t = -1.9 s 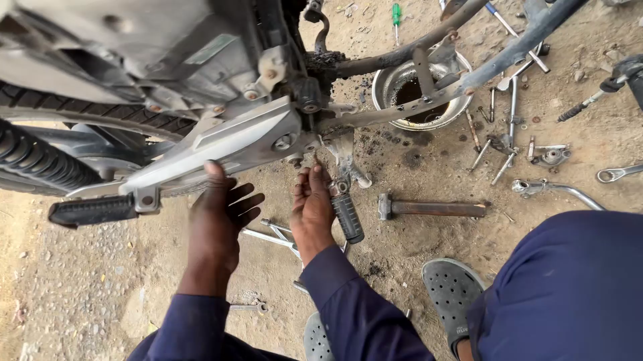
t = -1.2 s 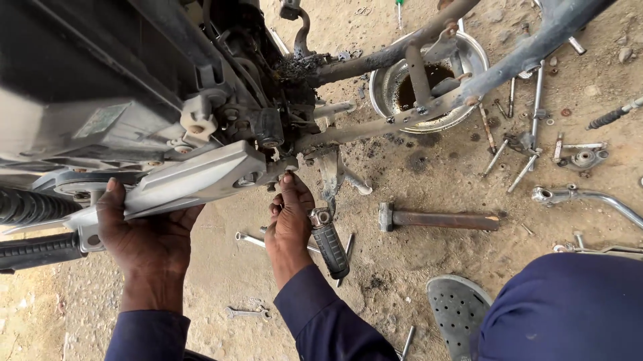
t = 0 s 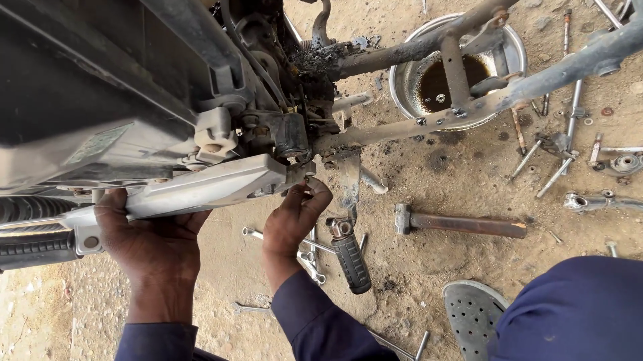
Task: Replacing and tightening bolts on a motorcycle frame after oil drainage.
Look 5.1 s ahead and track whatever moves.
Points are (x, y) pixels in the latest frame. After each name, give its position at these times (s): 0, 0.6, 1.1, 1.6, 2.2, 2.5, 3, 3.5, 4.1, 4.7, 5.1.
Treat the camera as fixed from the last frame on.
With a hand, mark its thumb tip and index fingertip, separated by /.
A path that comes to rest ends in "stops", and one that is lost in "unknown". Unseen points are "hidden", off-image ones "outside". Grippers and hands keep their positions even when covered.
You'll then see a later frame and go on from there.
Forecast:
T-handle socket wrench: (363, 246) (363, 246) (363, 246) (363, 246) (363, 246) (363, 246) (363, 246) (363, 246) (363, 246) (305, 313) (298, 301)
silver footrest bracket: (186, 191) (186, 193) (196, 192) (212, 198) (207, 202) (203, 203) (196, 197) (201, 195) (177, 201) (135, 219) (135, 219)
left hand: (111, 192)/(145, 171) (103, 192)/(143, 169) (117, 177)/(150, 160) (127, 180)/(157, 170) (108, 183)/(153, 172) (110, 190)/(154, 178) (106, 191)/(148, 173) (112, 190)/(153, 177) (73, 204)/(158, 182) (214, 270)/(215, 268) (292, 263)/(285, 246)
right hand: (301, 185)/(304, 183) (297, 186)/(298, 185) (305, 194)/(306, 189) (306, 194)/(306, 193) (307, 193)/(307, 193) (311, 190)/(305, 190) (313, 190)/(303, 193) (305, 191)/(304, 188) (304, 234)/(315, 226) (300, 286)/(313, 282) (288, 348)/(306, 335)

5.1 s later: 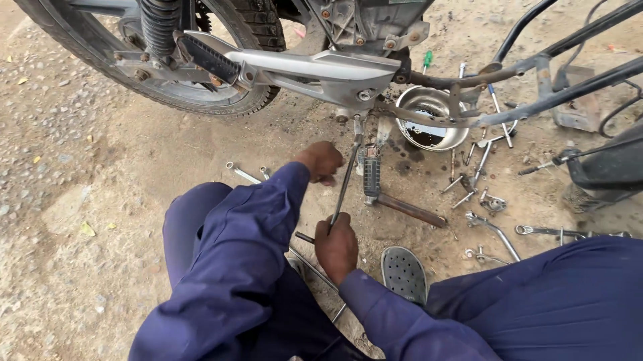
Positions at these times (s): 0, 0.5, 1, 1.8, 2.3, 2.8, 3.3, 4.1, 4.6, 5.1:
T-handle socket wrench: (342, 196) (355, 187) (358, 185) (359, 197) (355, 203) (356, 197) (351, 193) (349, 181) (357, 186) (358, 180)
left hand: (330, 181)/(328, 170) (365, 165)/(357, 182) (358, 180)/(364, 185) (361, 179)/(363, 189) (360, 188)/(362, 196) (359, 189)/(361, 195) (352, 198)/(353, 200) (349, 197)/(351, 202) (355, 198)/(358, 202) (360, 194)/(358, 202)
right hand: (324, 221)/(333, 222) (341, 219)/(356, 213) (363, 208)/(345, 205) (342, 255)/(363, 252) (351, 247)/(333, 266) (351, 243)/(341, 249) (335, 254)/(361, 236) (316, 240)/(339, 233) (354, 235)/(328, 248) (321, 237)/(356, 222)

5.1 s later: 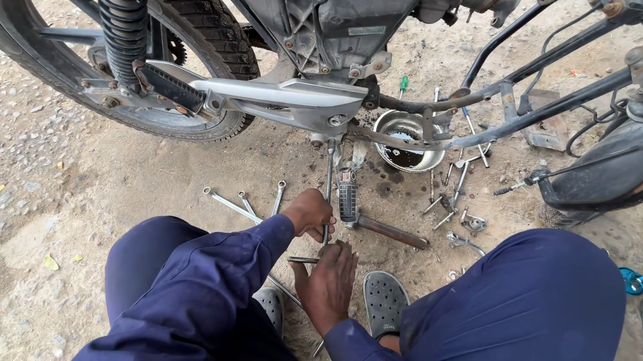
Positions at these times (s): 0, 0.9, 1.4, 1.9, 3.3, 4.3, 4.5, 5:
T-handle socket wrench: (328, 206) (327, 204) (325, 204) (328, 203) (326, 203) (319, 229) (325, 222) (326, 229)
left hand: (334, 217)/(332, 225) (333, 208)/(334, 215) (330, 199)/(334, 208) (335, 197)/(337, 205) (335, 192)/(332, 200) (316, 175)/(305, 177) (309, 139)/(288, 141) (268, 151)/(265, 160)
right hand: (293, 264)/(329, 247) (293, 280)/(312, 247) (338, 245)/(322, 246) (288, 274)/(310, 258) (290, 260)/(307, 269) (316, 252)/(323, 255) (326, 253)/(340, 240) (333, 273)/(337, 259)

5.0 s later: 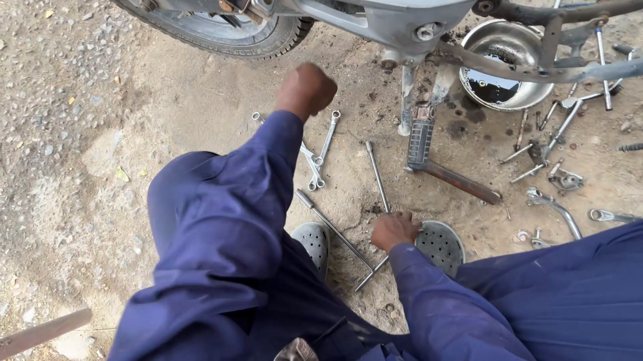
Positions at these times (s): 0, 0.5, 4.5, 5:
large offset ring spanner: hidden hidden outside (572, 49)
left hand: (323, 87)/(318, 98) (313, 152)/(307, 159) (431, 91)/(409, 68) (422, 67)/(403, 65)
right hand: (382, 234)/(388, 220) (338, 226)/(350, 211) outside (483, 52)/(472, 56)

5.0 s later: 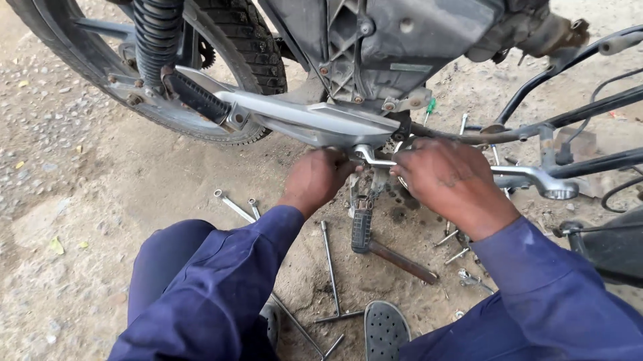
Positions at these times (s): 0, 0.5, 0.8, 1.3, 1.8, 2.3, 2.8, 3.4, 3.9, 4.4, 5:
large offset ring spanner: (467, 170) (430, 174) (430, 173) (428, 174) (463, 172) (435, 184) (393, 194) (437, 179) (467, 166) (434, 176) (405, 189)
left hand: (363, 166)/(349, 161) (364, 153)/(349, 159) (367, 159)/(350, 160) (368, 153)/(349, 162) (370, 158)/(350, 161) (372, 160)/(349, 163) (371, 156)/(347, 163) (370, 158)/(347, 161) (368, 161)/(349, 162) (370, 161)/(350, 160) (372, 157)/(350, 161)
right hand: (405, 165)/(399, 165) (404, 179)/(405, 178) (419, 184)/(408, 182) (402, 181)/(407, 183) (407, 176)/(409, 175) (414, 191)/(413, 191) (395, 194)/(392, 192) (418, 187)/(411, 185) (425, 180)/(425, 182) (426, 192)/(423, 192) (415, 194)/(409, 195)

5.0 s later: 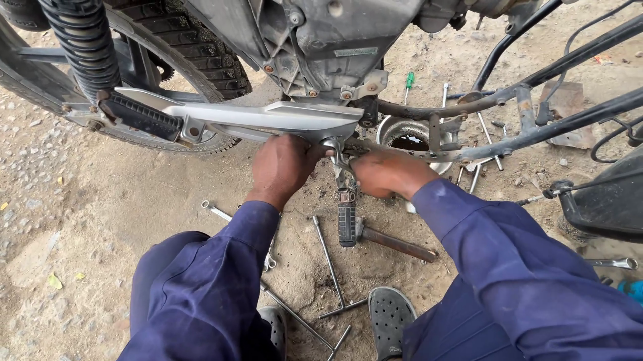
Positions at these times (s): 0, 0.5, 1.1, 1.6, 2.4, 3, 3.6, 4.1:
large offset ring spanner: (370, 176) (414, 161) (392, 175) (409, 167) (364, 176) (418, 154) (420, 136) (395, 174)
right hand: (379, 181)/(374, 182) (381, 166)/(385, 168) (383, 185)/(379, 189) (377, 164)/(376, 166) (382, 172)/(375, 176) (376, 156)/(374, 156) (374, 163)/(376, 161) (392, 183)/(388, 185)

